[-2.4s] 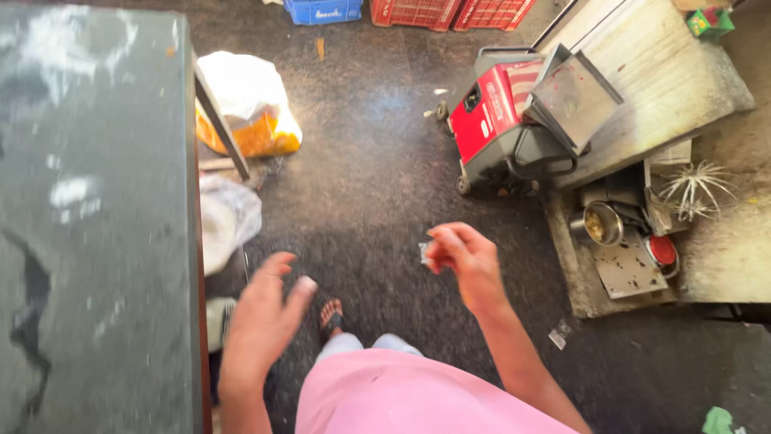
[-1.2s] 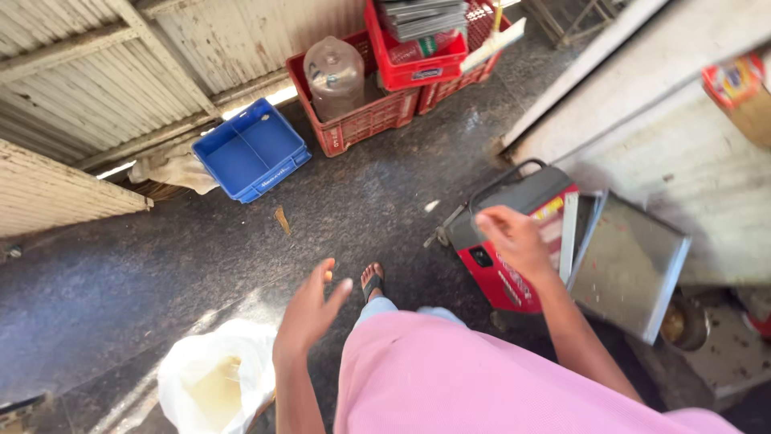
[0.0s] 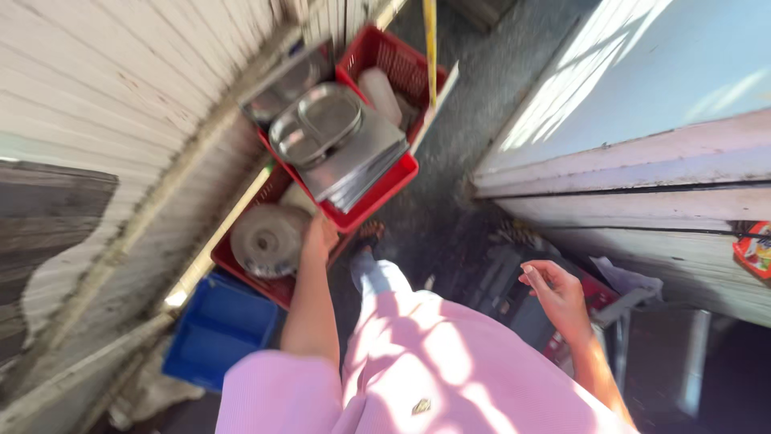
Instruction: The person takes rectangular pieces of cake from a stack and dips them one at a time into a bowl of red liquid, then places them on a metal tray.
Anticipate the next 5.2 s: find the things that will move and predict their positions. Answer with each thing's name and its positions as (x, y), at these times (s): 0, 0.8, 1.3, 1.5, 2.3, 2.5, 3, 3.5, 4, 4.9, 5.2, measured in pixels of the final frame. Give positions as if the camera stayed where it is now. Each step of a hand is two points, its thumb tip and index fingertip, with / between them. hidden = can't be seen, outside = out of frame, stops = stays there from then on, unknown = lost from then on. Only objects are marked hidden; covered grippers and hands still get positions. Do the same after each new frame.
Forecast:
rectangular metal tray: (352, 154) (348, 121) (390, 173) (504, 247) outside outside outside outside outside outside outside
left hand: (318, 204)/(328, 207) (340, 132)/(354, 140) (428, 252)/(424, 245) (471, 322)/(468, 320) outside outside outside outside outside outside outside
right hand: (527, 268)/(522, 265) (495, 298)/(493, 301) (493, 376)/(487, 376) (480, 422)/(476, 416) outside outside outside outside outside outside outside

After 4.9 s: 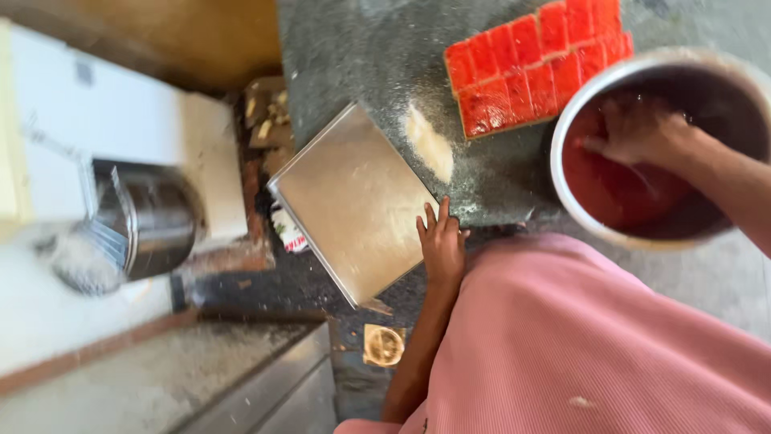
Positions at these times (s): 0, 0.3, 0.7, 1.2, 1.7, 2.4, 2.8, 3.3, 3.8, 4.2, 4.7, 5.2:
rectangular metal tray: (358, 203) (339, 194) (340, 191) (348, 204) stops
left hand: (465, 234)/(454, 233) (397, 192)/(379, 187) (389, 181)/(376, 177) (395, 193)/(373, 178) (398, 193)/(385, 187) stops
right hand: (579, 144)/(610, 109) (600, 164)/(618, 175) (591, 174)/(583, 173) (579, 163)/(574, 159) (643, 134)/(618, 113) (620, 105)/(611, 137) (603, 131)/(614, 110) (559, 157)/(553, 141) (567, 173)/(554, 162) (602, 141)/(623, 118) (569, 182)/(557, 187) (591, 129)/(589, 106)

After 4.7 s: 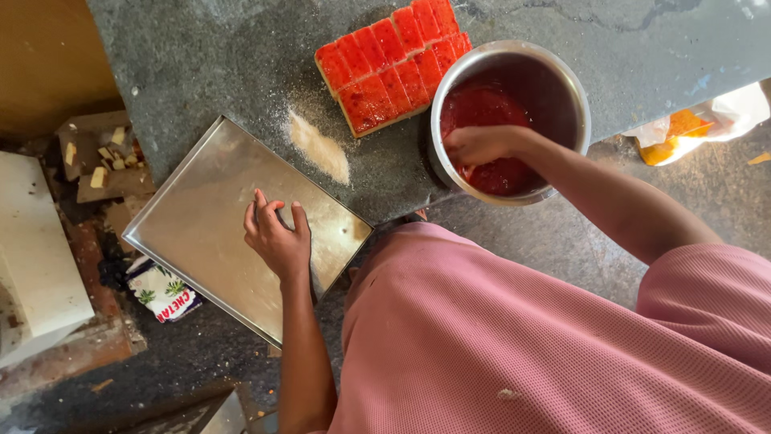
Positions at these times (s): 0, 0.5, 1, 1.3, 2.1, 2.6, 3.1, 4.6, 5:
right hand: (454, 163)/(445, 171) (461, 113)/(453, 94) (469, 170)/(460, 166) (467, 99)/(462, 93) (468, 182)/(462, 176) (482, 165)/(493, 173) (494, 81)/(489, 84) (526, 88)/(514, 80) (438, 68)/(440, 62)

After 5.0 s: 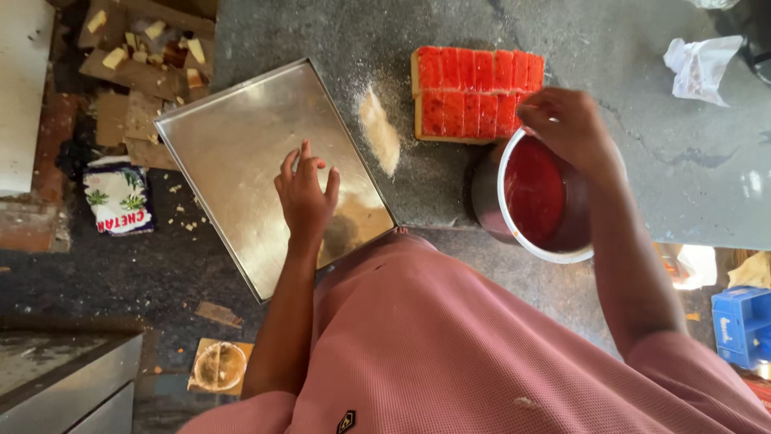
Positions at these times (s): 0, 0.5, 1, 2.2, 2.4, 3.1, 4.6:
red-topped cake slice: (426, 70) (428, 71) (426, 63) (430, 44) (526, 91) hidden (510, 200)
right hand: (526, 113)/(527, 109) (426, 66)/(434, 66) (422, 69)/(429, 47) (434, 56)/(432, 20) (527, 95)/(520, 69) (508, 182)/(527, 155) (507, 203)/(493, 190)

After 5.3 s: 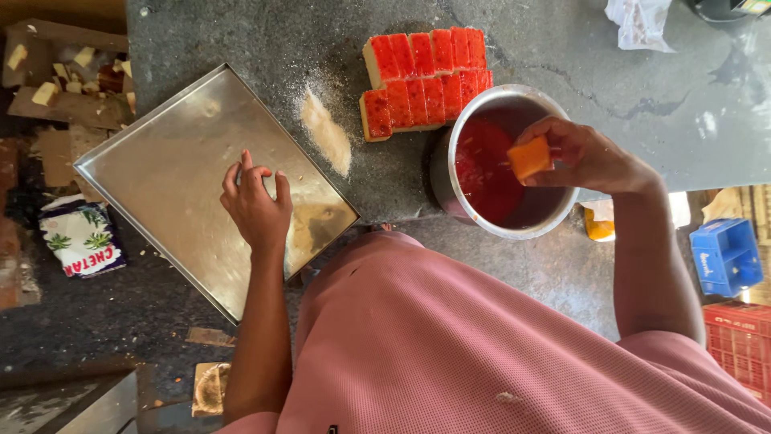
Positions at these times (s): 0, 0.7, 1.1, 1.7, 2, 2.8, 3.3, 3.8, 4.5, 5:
red-topped cake slice: (530, 158) (572, 130) (613, 125) (592, 128) (533, 151) (546, 146) (550, 145) (561, 139) (574, 133) (583, 128)
right hand: (533, 182)/(520, 143) (575, 142)/(585, 99) (607, 123)/(637, 92) (580, 150)/(602, 104) (524, 166)/(538, 121) (530, 162)/(542, 123) (535, 158)/(547, 118) (546, 155)/(572, 105) (582, 123)/(593, 94) (559, 149)/(594, 95)

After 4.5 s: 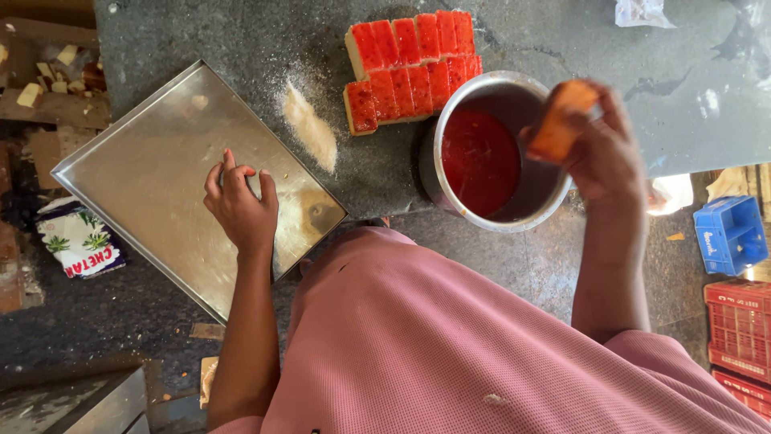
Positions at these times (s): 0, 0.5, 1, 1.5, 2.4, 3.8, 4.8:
rectangular metal tray: (200, 189) (200, 187) (200, 189) (201, 192) (211, 198) (218, 190) (213, 195)
red-topped cake slice: (561, 122) (569, 118) (588, 113) (589, 111) (321, 97) (261, 116) (89, 186)
right hand: (569, 112)/(581, 79) (544, 141)/(581, 82) (560, 131)/(600, 86) (560, 129)/(600, 79) (319, 101)/(298, 46) (294, 116)/(238, 59) (244, 78)/(232, 61)

